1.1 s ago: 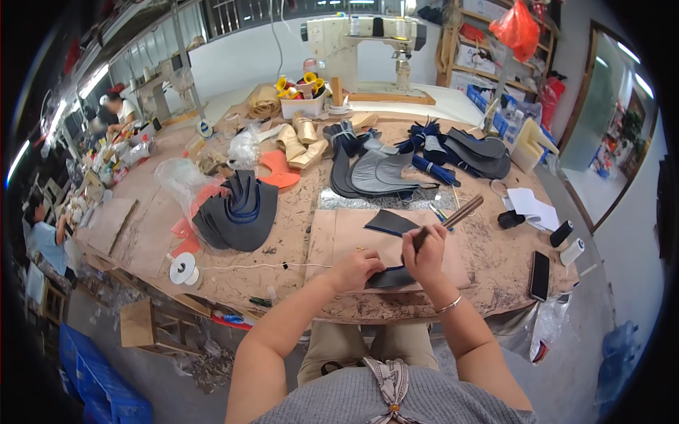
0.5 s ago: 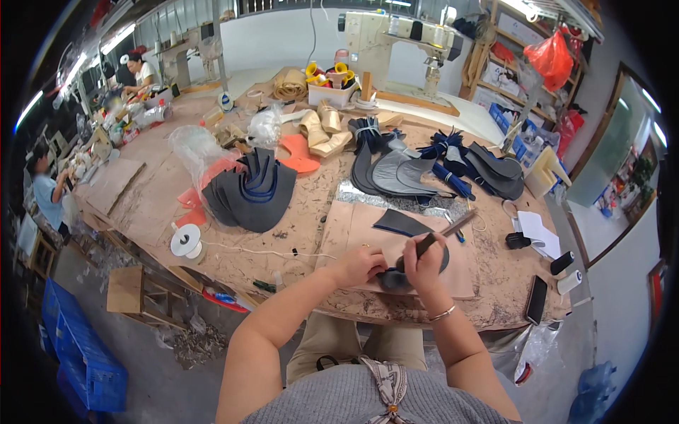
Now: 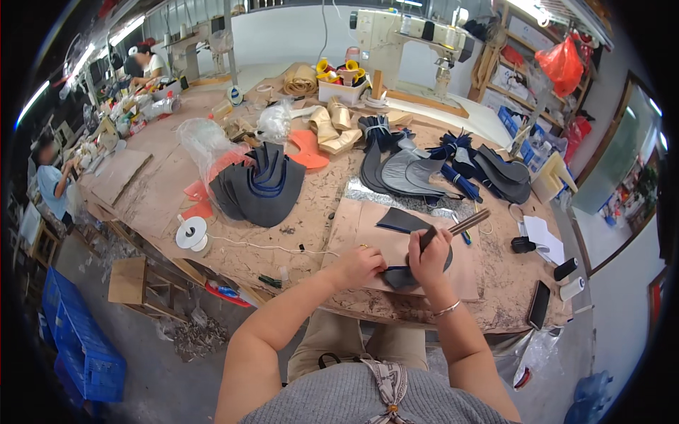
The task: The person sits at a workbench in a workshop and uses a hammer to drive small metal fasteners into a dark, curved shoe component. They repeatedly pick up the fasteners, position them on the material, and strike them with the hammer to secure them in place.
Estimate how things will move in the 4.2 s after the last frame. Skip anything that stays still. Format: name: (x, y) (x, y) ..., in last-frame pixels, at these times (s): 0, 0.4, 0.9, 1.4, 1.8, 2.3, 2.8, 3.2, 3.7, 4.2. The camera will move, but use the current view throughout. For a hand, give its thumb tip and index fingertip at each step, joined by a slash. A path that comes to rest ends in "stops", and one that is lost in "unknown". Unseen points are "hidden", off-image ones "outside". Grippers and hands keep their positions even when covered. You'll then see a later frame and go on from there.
wooden-handled hammer: (450, 231) (425, 238) (429, 230) (418, 236) (489, 266) (484, 270) stops
dark curved shoe piece with blue trim: (446, 252) (441, 251) (440, 249) (437, 252) (435, 252) (435, 252) (435, 252) (435, 248) (434, 249) (427, 236)
small blue and yellow thread snips: (465, 235) (465, 235) (465, 235) (465, 235) (465, 235) (461, 218) (426, 241) (382, 268) (384, 270) (443, 279)
left hand: (381, 271)/(383, 269) (376, 272)/(379, 269) (372, 270)/(370, 268) (370, 271)/(367, 267) (371, 272)/(371, 269) (367, 271)/(366, 269) (370, 270)/(368, 268) (367, 270)/(365, 266) (366, 268)/(365, 264) (411, 268)/(413, 261)
right hand: (411, 236)/(414, 241) (398, 239)/(400, 245) (394, 236)/(397, 242) (385, 244)/(392, 251) (458, 238)/(465, 246) (457, 224)/(460, 223) (461, 219)/(457, 214) (379, 272)/(387, 267) (381, 272)/(390, 269) (433, 277)/(441, 268)

